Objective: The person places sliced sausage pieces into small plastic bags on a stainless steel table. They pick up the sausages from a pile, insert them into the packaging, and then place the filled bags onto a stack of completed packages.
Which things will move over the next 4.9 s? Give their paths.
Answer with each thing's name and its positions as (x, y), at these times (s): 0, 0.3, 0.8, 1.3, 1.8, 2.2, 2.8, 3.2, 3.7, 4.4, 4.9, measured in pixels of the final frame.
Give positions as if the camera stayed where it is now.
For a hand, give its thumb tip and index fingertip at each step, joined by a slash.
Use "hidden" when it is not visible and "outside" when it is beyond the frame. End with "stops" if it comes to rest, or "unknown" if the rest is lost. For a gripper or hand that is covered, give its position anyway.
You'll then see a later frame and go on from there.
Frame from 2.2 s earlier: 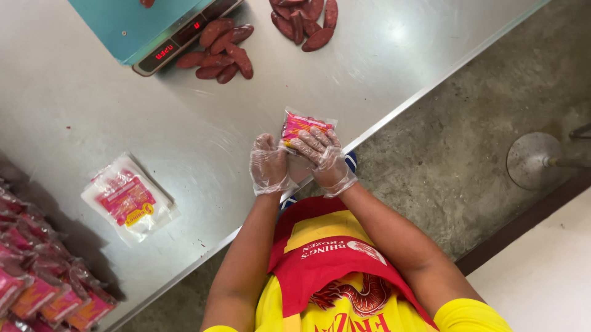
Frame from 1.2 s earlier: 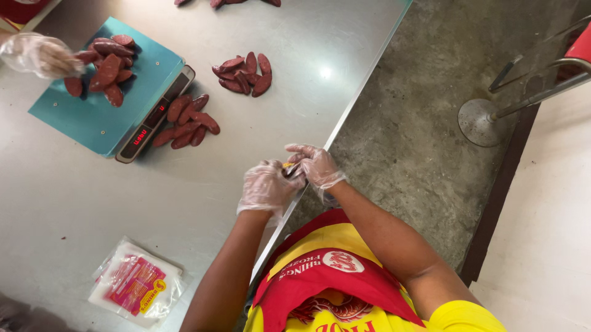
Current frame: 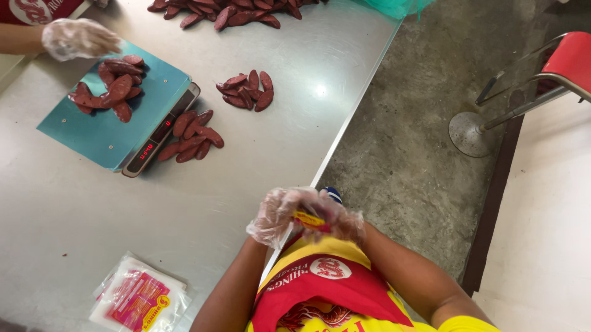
filled pink-labelled sausage bag: (312, 219) (292, 213) (275, 204) (269, 214) (262, 209) (258, 211) (268, 200) (271, 187) (147, 294) hidden hidden
left hand: (296, 199)/(302, 200) (274, 190)/(286, 192) (264, 200)/(263, 194) (254, 203)/(259, 198) (260, 227)/(260, 222) (237, 206)/(238, 217) (260, 204)/(256, 194) (269, 200)/(258, 194) (157, 288)/(160, 284) outside (179, 164)/(160, 154)
right hand: (320, 199)/(294, 208) (288, 200)/(287, 194) (278, 186)/(274, 192) (265, 195)/(265, 194) (271, 219)/(270, 219) (266, 199)/(258, 190) (267, 210)/(253, 190) (272, 199)/(263, 185) (261, 209)/(255, 204) (265, 219)/(259, 216) (219, 146)/(212, 127)

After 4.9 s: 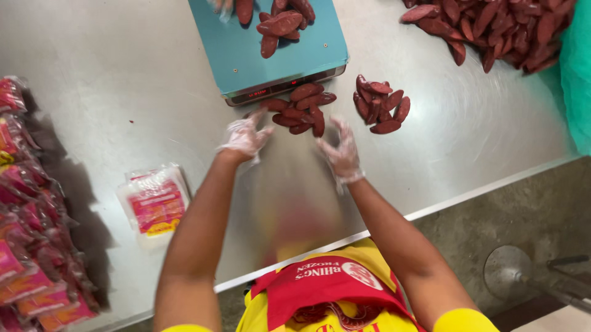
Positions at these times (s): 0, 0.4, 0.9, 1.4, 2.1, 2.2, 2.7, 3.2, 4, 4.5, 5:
clear plastic bag with pink label: (156, 206) (156, 206) (156, 206) (178, 222) (218, 233) (235, 231) (304, 222) (344, 209) (345, 220) (352, 197) (337, 203)
small bunch of sausage slices: (300, 109) (300, 125) (291, 187) (279, 204) stops
left hand: (272, 129)/(263, 106) (294, 109)/(288, 106) (295, 187)/(285, 171) (200, 237)/(194, 237) (222, 239)/(224, 232) (235, 237)/(239, 233) (300, 220)/(295, 213) (332, 196)/(337, 188) (332, 236)/(332, 212) (259, 197)/(253, 189) (259, 207)/(253, 200)
right hand: (316, 143)/(326, 123) (301, 111)/(302, 101) (291, 187)/(290, 174) (236, 228)/(230, 218) (227, 254)/(216, 215) (242, 245)/(225, 218) (310, 216)/(300, 199) (334, 218)/(354, 188) (341, 214)/(337, 209) (344, 199)/(333, 200) (337, 210)/(335, 204)

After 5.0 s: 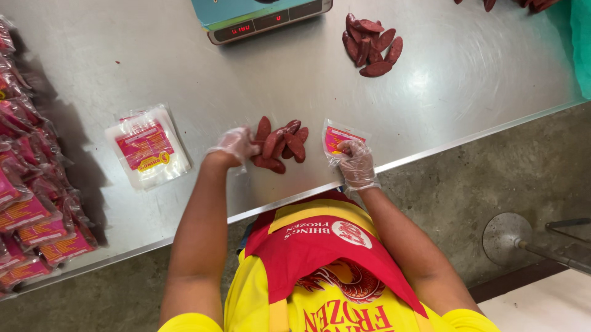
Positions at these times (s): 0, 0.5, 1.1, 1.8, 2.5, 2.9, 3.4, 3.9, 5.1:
sausage slice: hidden (246, 152) (246, 152) (243, 154) (235, 185) hidden hidden hidden hidden
sausage slice: (263, 129) (263, 129) (263, 129) (263, 129) (263, 129) (263, 129) (263, 129) (263, 129) (299, 184)
left hand: (257, 149)/(252, 142) (263, 186)/(265, 189) (316, 176)/(308, 174) (250, 164)/(244, 144) (248, 196)/(241, 195) (323, 190)/(306, 188) (322, 179)/(314, 179) (320, 160)/(314, 160) (284, 184)/(281, 182)
right hand: (341, 156)/(339, 149) (329, 154)/(330, 145) (326, 163)/(317, 146) (331, 160)/(321, 141) (329, 156)/(331, 139) (330, 159)/(330, 138) (326, 165)/(322, 147) (328, 164)/(322, 151) (329, 166)/(326, 139)

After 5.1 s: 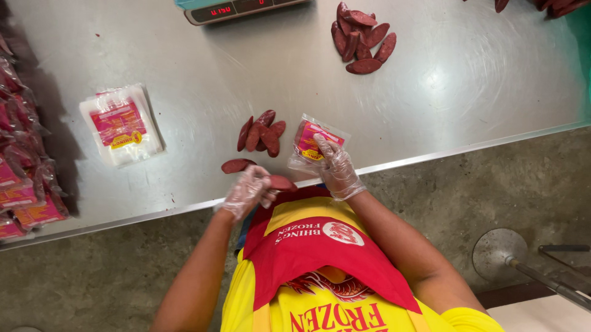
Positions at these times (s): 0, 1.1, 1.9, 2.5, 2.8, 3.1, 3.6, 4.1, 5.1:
clear plastic bag with pink label: (317, 145) (305, 140) (301, 145) (305, 150) (325, 146) (325, 146) (325, 146) (328, 155) (320, 137)
sausage slice: hidden hidden (238, 137) (250, 148) (276, 149) (253, 147) (281, 171) (307, 194) hidden
sausage slice: hidden hidden hidden hidden (303, 151) (304, 153) (291, 195) hidden hidden
left hand: (269, 179)/(266, 176) (247, 152)/(251, 148) (236, 150)/(228, 142) (263, 158)/(265, 143) (286, 159)/(287, 151) (267, 153)/(264, 147) (277, 195)/(280, 203) (296, 197)/(300, 203) (310, 172)/(312, 167)
right hand: (317, 163)/(314, 136) (314, 169)/(303, 150) (314, 152)/(311, 148) (299, 155)/(301, 136) (290, 166)/(291, 154) (292, 164)/(295, 154) (287, 201)/(277, 195) (349, 165)/(344, 164) (307, 174)/(293, 165)

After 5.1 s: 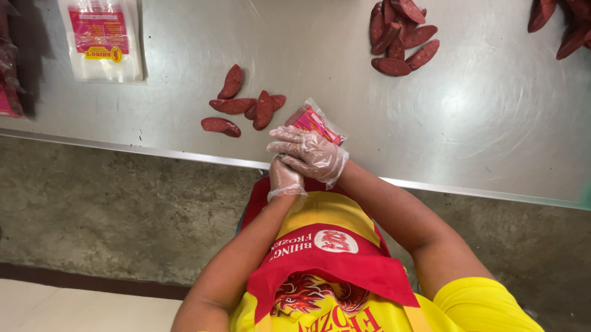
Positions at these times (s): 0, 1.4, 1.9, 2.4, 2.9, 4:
sausage slice: (231, 81) (231, 81) (231, 81) (231, 81) (231, 81) (245, 81)
sausage slice: (273, 103) (273, 103) (273, 103) (273, 119) (266, 168) hidden
sausage slice: (263, 111) (277, 174) hidden hidden hidden hidden
left hand: (295, 155)/(298, 150) (268, 178)/(274, 175) (293, 147)/(290, 150) (262, 134)/(258, 122) (257, 180)/(258, 173) (249, 95)/(238, 83)
right hand: (285, 161)/(274, 147) (309, 161)/(309, 145) (297, 163)/(297, 147) (295, 156)/(295, 140) (295, 152)/(295, 136) (308, 161)/(318, 136)

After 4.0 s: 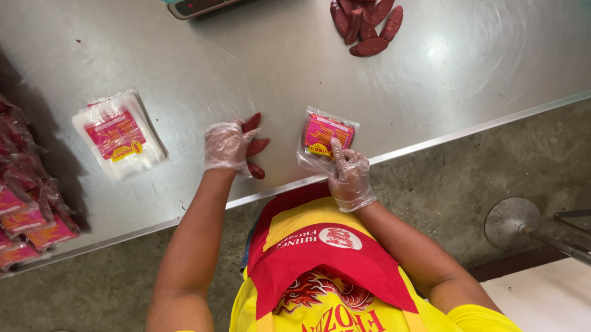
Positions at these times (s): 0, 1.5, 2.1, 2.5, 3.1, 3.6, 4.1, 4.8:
clear plastic bag with pink label: (326, 138) (331, 140) (327, 137) (328, 138) (332, 137) (330, 136) (340, 136) (348, 138)
sausage slice: (255, 171) (255, 171) (255, 171) (255, 171) (297, 181) hidden hidden hidden
sausage slice: (257, 146) (270, 145) hidden hidden hidden hidden hidden hidden
left hand: (257, 131)/(243, 126) (262, 156)/(255, 147) (319, 171)/(324, 161) (328, 166)/(329, 165) (287, 191)/(285, 181) (329, 161)/(327, 157) (332, 162)/(327, 143) (332, 166)/(337, 139)
right hand: (333, 166)/(333, 141) (334, 166)/(331, 150) (328, 169)/(325, 154) (331, 168)/(326, 154) (330, 164)/(324, 149) (328, 168)/(323, 152) (346, 161)/(350, 151) (358, 163)/(356, 160)

